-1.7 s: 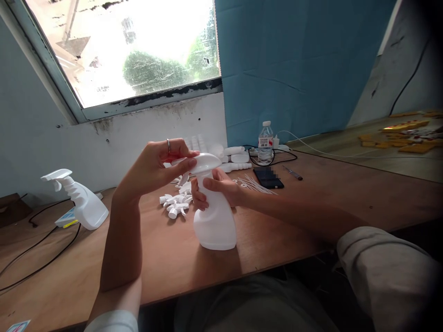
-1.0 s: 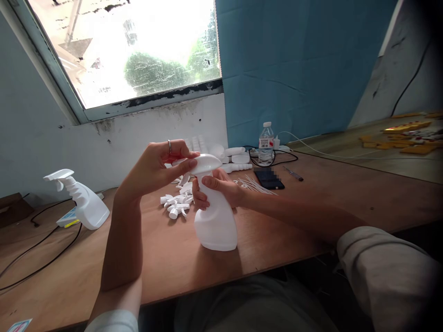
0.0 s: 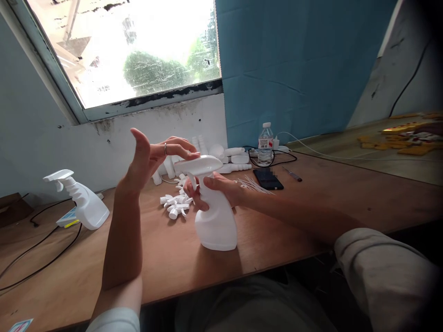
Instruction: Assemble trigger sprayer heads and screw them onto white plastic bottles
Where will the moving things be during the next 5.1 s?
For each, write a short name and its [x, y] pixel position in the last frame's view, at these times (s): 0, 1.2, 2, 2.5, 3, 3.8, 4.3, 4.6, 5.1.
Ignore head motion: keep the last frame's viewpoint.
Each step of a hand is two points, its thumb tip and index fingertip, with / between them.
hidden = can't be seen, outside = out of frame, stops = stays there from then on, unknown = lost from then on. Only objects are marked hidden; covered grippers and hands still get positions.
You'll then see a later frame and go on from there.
white spray bottle with trigger head: hidden [185, 177] [109, 194] [102, 197] stops
white trigger sprayer head: [176, 210] [176, 210] [176, 210] [176, 210] [181, 210] [210, 227] [210, 230] stops
small white gasket ring: hidden hidden hidden hidden hidden [215, 196] [205, 222] hidden hidden
left hand: [168, 131]/[191, 162] [177, 204]/[174, 194] [121, 207]/[112, 210] [107, 202]/[82, 199] [185, 216]/[187, 201] [204, 213]/[198, 217] [204, 215]/[201, 216] [205, 233]/[206, 221] [207, 234]/[211, 230]
right hand: [206, 179]/[196, 194] [230, 159]/[210, 153] [226, 176]/[225, 172] [229, 174]/[227, 172] unknown

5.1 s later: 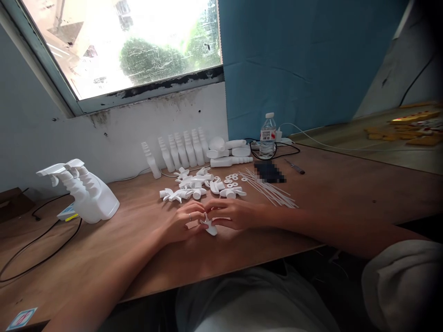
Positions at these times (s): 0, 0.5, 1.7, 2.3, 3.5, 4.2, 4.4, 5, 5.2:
thin white dip tube: hidden hidden hidden [268, 195] [223, 174] [221, 173] [220, 173] [211, 174] [205, 177]
left hand: [206, 227]/[210, 223] [207, 228]/[209, 224] [207, 226]/[210, 220] [209, 225]/[210, 213] [214, 231]/[214, 221] stops
right hand: [215, 222]/[208, 226] [214, 221]/[207, 224] [254, 181]/[260, 183] [257, 187]/[264, 186] [224, 179]/[225, 182] [223, 181]/[223, 182] [223, 181]/[223, 183] [214, 206]/[214, 208] [211, 209]/[214, 213]

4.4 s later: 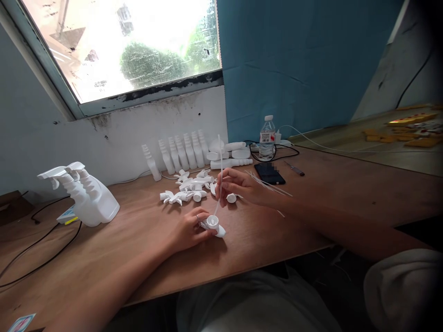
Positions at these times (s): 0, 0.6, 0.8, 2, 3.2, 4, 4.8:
white plastic bottle: [152, 163] [152, 163] [152, 163] [152, 163] [171, 161] [178, 164] [236, 196]
white trigger sprayer head: [214, 226] [214, 226] [214, 227] [214, 220] [262, 166] [262, 163] [248, 145]
thin white dip tube: [221, 175] [211, 176] [206, 180] [212, 178] [223, 149] [222, 153] hidden
left hand: [216, 234]/[214, 224] [216, 233]/[214, 224] [215, 233]/[213, 226] [179, 187]/[179, 185] [161, 173]/[164, 173] [166, 175]/[170, 174] [238, 210]/[230, 187]
right hand: [224, 184]/[223, 186] [214, 208]/[214, 210] [212, 212]/[214, 215] [219, 212]/[212, 212] [243, 166]/[258, 152] [246, 165]/[257, 153] [245, 153]/[243, 144]

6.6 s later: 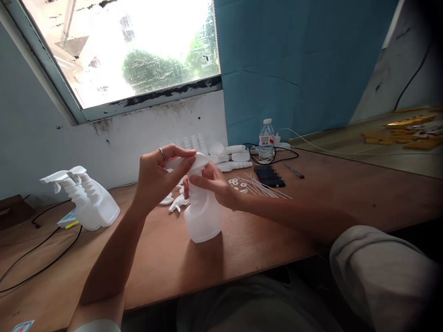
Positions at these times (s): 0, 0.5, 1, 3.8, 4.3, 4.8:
white plastic bottle: [203, 214] [203, 213] [203, 213] hidden hidden [110, 206]
white trigger sprayer head: [237, 196] [237, 196] [237, 196] [237, 196] [237, 196] [232, 206]
right hand: [190, 180]/[188, 171] [188, 182]/[189, 175] [185, 178]/[190, 181] [232, 137]/[235, 91] [225, 138]/[224, 97] unknown

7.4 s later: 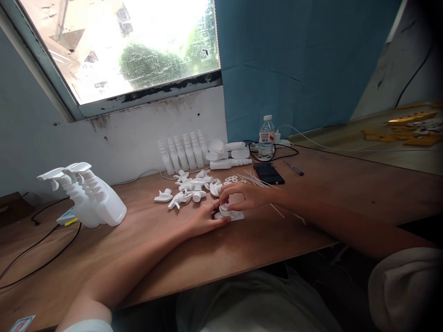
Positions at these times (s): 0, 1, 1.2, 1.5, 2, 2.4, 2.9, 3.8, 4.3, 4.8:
thin white dip tube: hidden hidden hidden hidden hidden hidden [268, 189] [240, 166] [238, 170] [226, 162]
right hand: [228, 210]/[221, 207] [229, 212]/[228, 210] [230, 213]/[228, 212] [228, 210]/[225, 213] [234, 179]/[233, 182] [271, 188]/[279, 186] [264, 183]/[271, 182] [227, 192]/[226, 197] [223, 202]/[225, 205] [224, 195]/[223, 193]

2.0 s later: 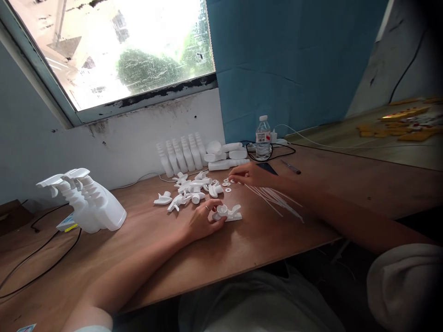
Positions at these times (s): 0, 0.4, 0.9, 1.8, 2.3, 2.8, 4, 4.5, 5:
white trigger sprayer head: [227, 213] [226, 213] [228, 215] [228, 212] [228, 213] [228, 211] [238, 191] [258, 220] [271, 153]
white plastic bottle: [214, 148] [214, 148] [214, 148] [214, 148] [214, 148] [214, 148] [218, 145] [203, 145] [204, 155]
thin white dip tube: hidden hidden [267, 189] [237, 167] [236, 171] [223, 164] [235, 160] [225, 174] [230, 145]
left hand: [224, 218]/[223, 208] [224, 218]/[223, 212] [228, 224]/[228, 212] [228, 219]/[226, 217] [227, 219]/[226, 217] [226, 214]/[220, 218] [219, 144]/[220, 140] [208, 145]/[209, 137] [212, 157]/[214, 137]
right hand: [232, 180]/[232, 183] [270, 188]/[277, 186] [262, 183]/[269, 182] [225, 194]/[224, 198] [221, 203]/[224, 207] [222, 197]/[221, 194] [237, 188]/[235, 185] [241, 208]/[261, 210] [236, 149]/[239, 139]

